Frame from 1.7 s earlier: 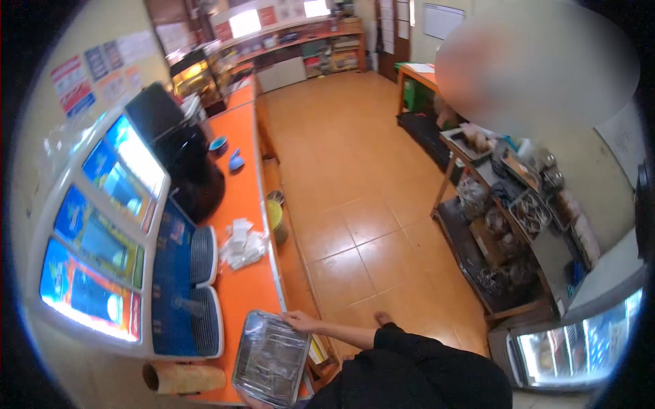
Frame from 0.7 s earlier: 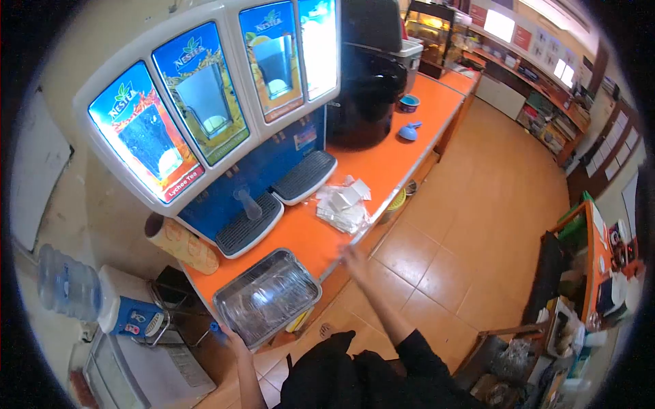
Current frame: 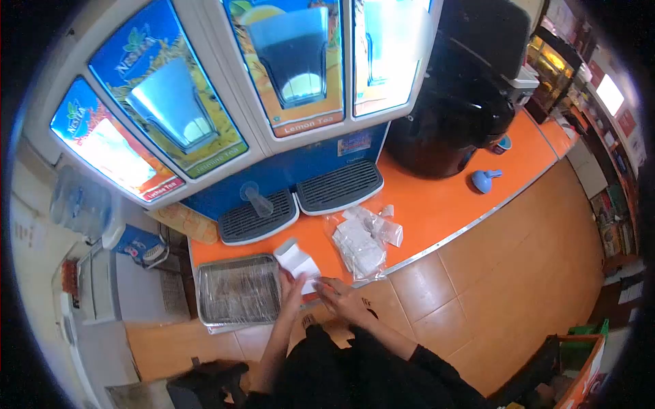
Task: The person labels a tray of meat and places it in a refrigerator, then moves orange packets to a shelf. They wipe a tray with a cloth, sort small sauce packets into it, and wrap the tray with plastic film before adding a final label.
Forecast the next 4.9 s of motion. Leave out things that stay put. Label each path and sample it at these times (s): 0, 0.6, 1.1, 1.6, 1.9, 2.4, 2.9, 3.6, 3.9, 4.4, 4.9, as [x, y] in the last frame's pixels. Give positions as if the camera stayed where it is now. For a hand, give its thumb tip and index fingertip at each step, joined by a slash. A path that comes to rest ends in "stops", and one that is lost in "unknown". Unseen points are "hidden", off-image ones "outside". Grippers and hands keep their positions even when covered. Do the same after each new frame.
strip of white labels: [298, 266] [315, 264] [318, 271] [318, 271] [318, 271] [316, 270] [312, 268] stops
white marker with black cap: hidden hidden hidden [375, 254] [367, 280] [329, 262] [342, 268] stops
left hand: [298, 270]/[291, 262] [325, 277]/[315, 262] [318, 281]/[310, 270] [360, 285]/[360, 287] [359, 299]/[359, 307] [319, 292]/[318, 288] [319, 293]/[315, 283] [315, 283]/[309, 274] [316, 285]/[312, 272] [324, 289]/[315, 274] [324, 288]/[315, 273]
right hand: [323, 292]/[320, 280] [380, 219]/[375, 221] [387, 209]/[391, 204] [361, 241]/[370, 258] [353, 252]/[367, 269] [344, 246]/[327, 254] [329, 274]/[329, 273] [331, 273]/[332, 274] stops

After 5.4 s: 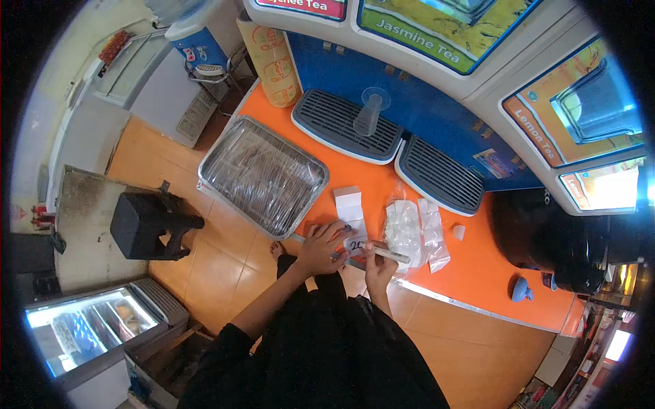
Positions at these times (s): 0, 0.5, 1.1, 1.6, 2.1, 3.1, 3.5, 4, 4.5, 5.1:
strip of white labels: [351, 219] [350, 220] [351, 220] [351, 220] [353, 222] [366, 225] [360, 227] [348, 230] [359, 224] [364, 224]
white label marked 20: [356, 245] [356, 245] [356, 245] [356, 245] [357, 247] [365, 252] [358, 253] [353, 255] [356, 249] [244, 184]
white marker with black cap: [389, 255] [395, 273] [386, 287] [419, 283] [444, 248] [439, 258] stops
left hand: [346, 250]/[352, 230] [331, 232]/[348, 231] [360, 243]/[360, 250] [374, 249]/[371, 248] [353, 221]/[341, 210] [361, 244]/[352, 229] [353, 231]/[355, 228] [354, 226]/[361, 225] [357, 215]/[364, 216] [355, 245]/[351, 219]
right hand: [371, 243]/[370, 245] [381, 253]/[379, 247] [376, 267]/[377, 257] [420, 267]/[415, 271] [442, 251]/[451, 259] [380, 251]/[381, 238] [375, 247]/[377, 237] [374, 248]/[374, 239] [377, 248]/[376, 245] [258, 168]/[260, 166]

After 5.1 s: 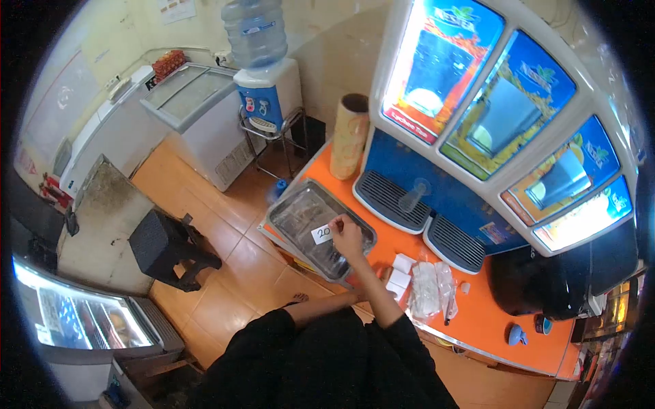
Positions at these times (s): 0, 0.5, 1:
left hand: [392, 291]/[390, 272] [335, 288]/[345, 272] [303, 252]/[313, 232]
right hand: [333, 223]/[334, 222] [336, 226]/[328, 218] [336, 247]/[331, 232]

